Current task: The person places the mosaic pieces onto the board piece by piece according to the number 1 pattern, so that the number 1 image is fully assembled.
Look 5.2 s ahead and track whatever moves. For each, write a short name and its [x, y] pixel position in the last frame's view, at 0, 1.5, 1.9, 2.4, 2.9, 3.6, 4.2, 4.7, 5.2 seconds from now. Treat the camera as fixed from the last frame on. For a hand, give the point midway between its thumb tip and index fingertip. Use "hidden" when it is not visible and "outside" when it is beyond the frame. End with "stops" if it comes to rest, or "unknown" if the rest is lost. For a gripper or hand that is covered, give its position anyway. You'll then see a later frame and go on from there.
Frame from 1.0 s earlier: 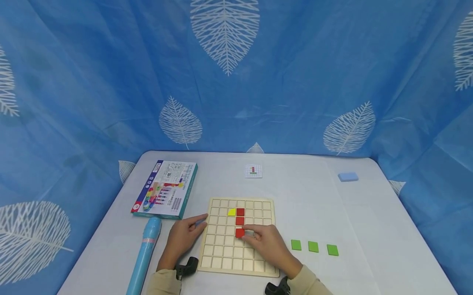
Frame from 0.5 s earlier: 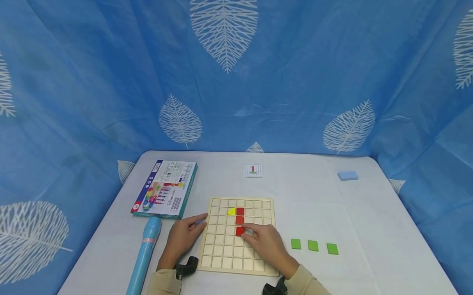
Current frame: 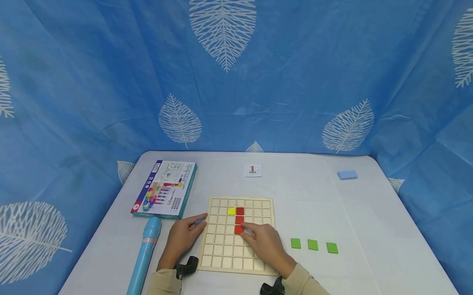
right hand: [241, 231] [242, 231] [248, 232] [284, 237] [326, 249] [334, 249] stops

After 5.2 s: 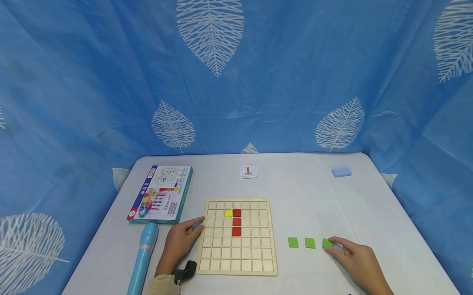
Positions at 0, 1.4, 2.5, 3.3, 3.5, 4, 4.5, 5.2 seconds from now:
green square tile: [328, 243] [304, 234] [260, 236] [237, 240] [236, 240] [229, 242] stops
right hand: [330, 246] [305, 237] [259, 239] [236, 243] [234, 244] [227, 245] stops

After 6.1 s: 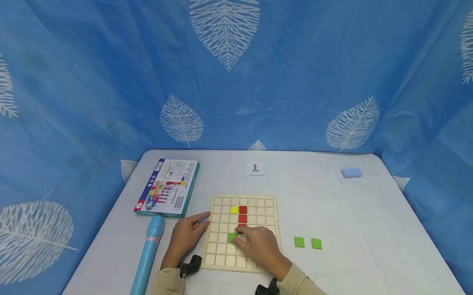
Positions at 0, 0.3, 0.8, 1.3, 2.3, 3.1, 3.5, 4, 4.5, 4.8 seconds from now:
green square tile: [316, 243] [316, 243] [316, 243] [316, 243] [316, 243] [315, 244] [315, 244] [316, 244] [309, 244] [303, 243]
right hand: [235, 237] [241, 236] [267, 238] [300, 241] [320, 246] [319, 247] [320, 247] [319, 246] [313, 247] [307, 246]

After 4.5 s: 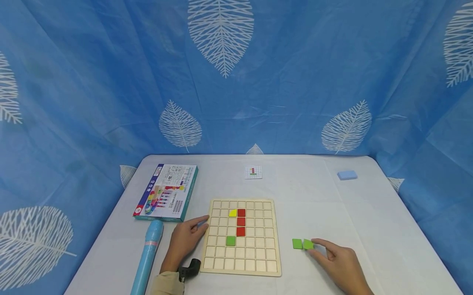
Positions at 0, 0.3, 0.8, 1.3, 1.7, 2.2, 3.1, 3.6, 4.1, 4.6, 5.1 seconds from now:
green square tile: [308, 244] [302, 243] [284, 239] [262, 239] [252, 242] [241, 240] stops
right hand: [313, 248] [306, 247] [289, 243] [264, 242] [254, 245] [243, 243] [243, 243] [243, 244] [242, 244] [257, 245] [283, 246]

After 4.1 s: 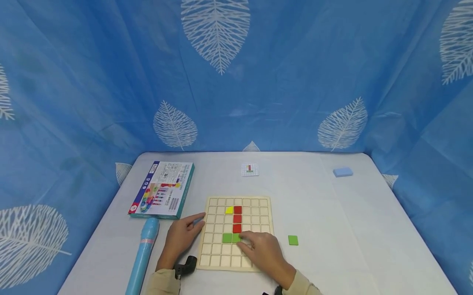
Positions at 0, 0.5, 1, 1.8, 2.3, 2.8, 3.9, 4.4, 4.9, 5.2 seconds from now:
green square tile: [293, 240] [293, 240] [293, 240] [293, 240] [293, 240] [293, 240] [295, 240] [290, 241] [276, 241] [265, 241]
right hand: [239, 242] [253, 243] [279, 243] [302, 243] [303, 242] [302, 242] [300, 243] [295, 244] [281, 243] [269, 243]

